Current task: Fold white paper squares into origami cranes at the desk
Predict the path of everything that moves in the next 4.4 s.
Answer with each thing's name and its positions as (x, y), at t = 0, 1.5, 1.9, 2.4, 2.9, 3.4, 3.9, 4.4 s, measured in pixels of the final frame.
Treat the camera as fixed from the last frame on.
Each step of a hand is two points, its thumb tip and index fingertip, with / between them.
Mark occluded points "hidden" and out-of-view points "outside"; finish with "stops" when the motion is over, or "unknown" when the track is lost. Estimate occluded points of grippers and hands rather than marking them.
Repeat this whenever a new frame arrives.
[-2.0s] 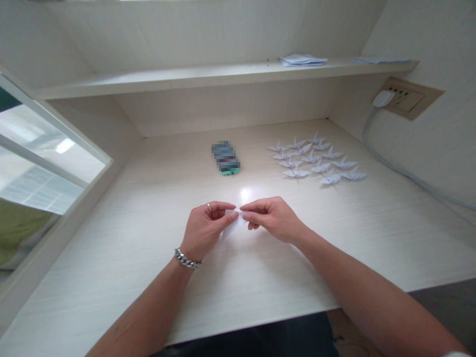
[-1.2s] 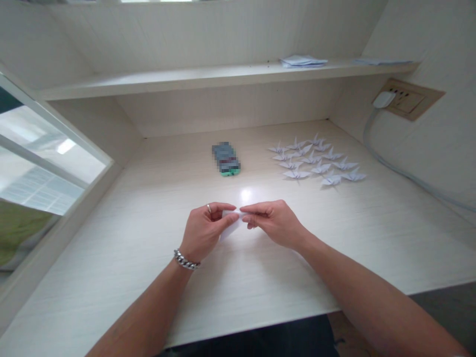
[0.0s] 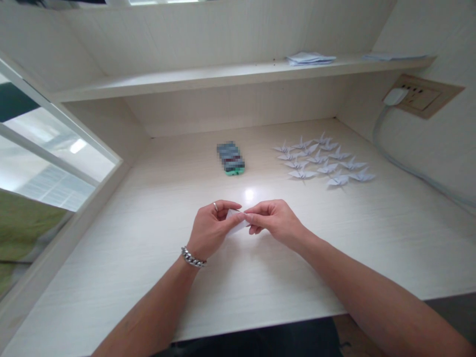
right hand: (244, 217)/(242, 218) (244, 219)/(245, 224) (244, 224)/(248, 230) (245, 220)/(247, 226) (245, 220)/(246, 226) (246, 217)/(250, 226) stops

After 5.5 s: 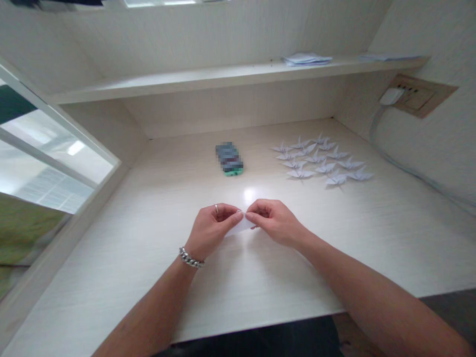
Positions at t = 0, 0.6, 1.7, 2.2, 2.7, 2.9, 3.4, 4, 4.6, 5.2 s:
white folded paper square: (241, 224) (228, 213) (248, 221) (255, 219) (255, 221) (255, 221) (243, 204) (242, 210) (238, 207) (236, 206)
left hand: (244, 215)/(241, 217) (226, 204)/(222, 206) (245, 216)/(242, 224) (241, 219)/(244, 221) (244, 223)/(244, 229) (242, 225)/(243, 228) (243, 211)/(242, 210) (248, 216)/(242, 224) (242, 209)/(238, 216) (233, 202)/(235, 195)
right hand: (248, 215)/(248, 223) (258, 221)/(257, 224) (249, 205)/(254, 212) (258, 199)/(262, 206) (257, 202)/(261, 209) (258, 203)/(260, 208) (246, 210)/(244, 212) (248, 212)/(244, 215) (248, 210)/(244, 212) (244, 213)/(235, 204)

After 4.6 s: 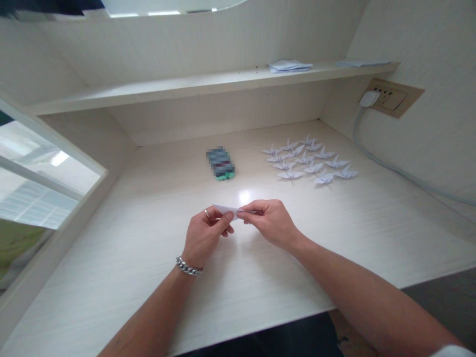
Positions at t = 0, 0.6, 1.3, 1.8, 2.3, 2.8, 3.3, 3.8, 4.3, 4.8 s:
white folded paper square: (230, 212) (227, 211) (226, 210) (225, 211) (221, 213) (224, 218) (245, 220) (243, 224) (239, 217) (229, 207)
left hand: (234, 214)/(231, 221) (224, 207)/(226, 200) (225, 209)/(225, 197) (228, 209)/(231, 203) (231, 215)/(226, 202) (229, 218)/(226, 202) (230, 214)/(232, 205) (234, 220)/(232, 217) (230, 214)/(227, 217) (227, 210)/(225, 209)
right hand: (239, 215)/(236, 217) (236, 218)/(226, 209) (234, 216)/(228, 215) (233, 218)/(230, 216) (234, 225)/(228, 220) (237, 222)/(226, 210) (241, 214)/(234, 210) (235, 221)/(235, 218) (237, 215)/(235, 211) (235, 210)/(233, 204)

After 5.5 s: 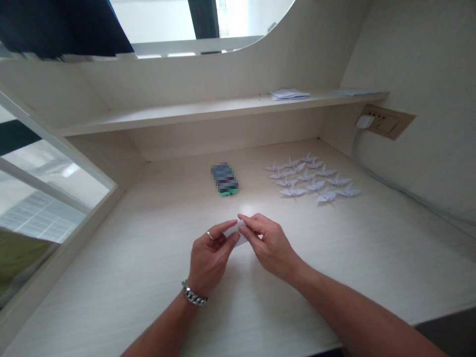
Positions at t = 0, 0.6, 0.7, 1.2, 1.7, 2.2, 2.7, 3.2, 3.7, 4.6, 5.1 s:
white folded paper square: (237, 233) (238, 235) (238, 236) (239, 238) (241, 244) (234, 230) (234, 234) (236, 236) (233, 231) (236, 236) (234, 236)
left hand: (241, 236)/(238, 223) (241, 236)/(239, 227) (241, 235)/(238, 227) (243, 235)/(237, 226) (250, 242)/(247, 248) (237, 229)/(236, 233) (234, 229)/(231, 231) stops
right hand: (242, 228)/(233, 217) (240, 228)/(231, 221) (240, 228)/(233, 222) (240, 228)/(236, 230) (242, 231)/(239, 238) (235, 239)/(240, 248) (237, 242)/(246, 251) (235, 232)/(244, 241) (231, 241)/(240, 254) (238, 232)/(246, 239) (246, 221)/(250, 227)

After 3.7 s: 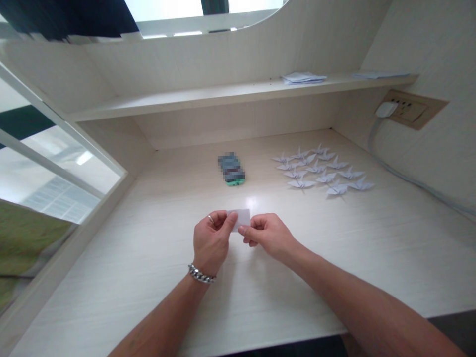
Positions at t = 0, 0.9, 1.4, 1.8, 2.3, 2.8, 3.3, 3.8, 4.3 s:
white folded paper square: (239, 219) (242, 224) (240, 224) (244, 228) (244, 223) (250, 215) (251, 220) (251, 222) (248, 226)
left hand: (239, 214)/(234, 218) (242, 217)/(239, 220) (240, 217)/(236, 221) (245, 222)/(241, 227) (239, 213)/(237, 217) (250, 225)/(248, 226) (251, 225)/(242, 232) (248, 224)/(236, 236) (248, 223)/(245, 231)
right hand: (238, 228)/(246, 241) (244, 220)/(252, 227) (253, 210)/(257, 216) (244, 225)/(251, 233) (244, 222)/(250, 228) (248, 220)/(251, 223) (249, 215)/(256, 221) (250, 215)/(256, 220) (248, 218)/(250, 221)

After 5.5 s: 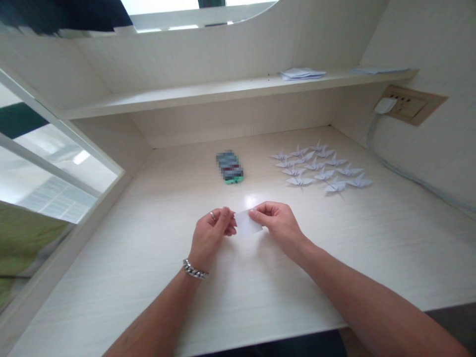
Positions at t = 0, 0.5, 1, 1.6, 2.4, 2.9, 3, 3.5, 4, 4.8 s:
left hand: (234, 209)/(234, 222) (248, 220)/(236, 239) (254, 227)/(238, 240) (244, 219)/(236, 235) (241, 218)/(234, 231) (241, 221)/(240, 219) (241, 220)/(239, 219) (236, 215)/(234, 219) (235, 213)/(233, 216) (240, 223)/(238, 220)
right hand: (248, 213)/(252, 219) (249, 208)/(254, 216) (249, 210)/(252, 216) (246, 216)/(249, 219) (246, 214)/(250, 216) (245, 221)/(247, 220) (245, 221)/(247, 219) (246, 216)/(246, 220) (244, 217)/(246, 222) (246, 225)/(241, 219)

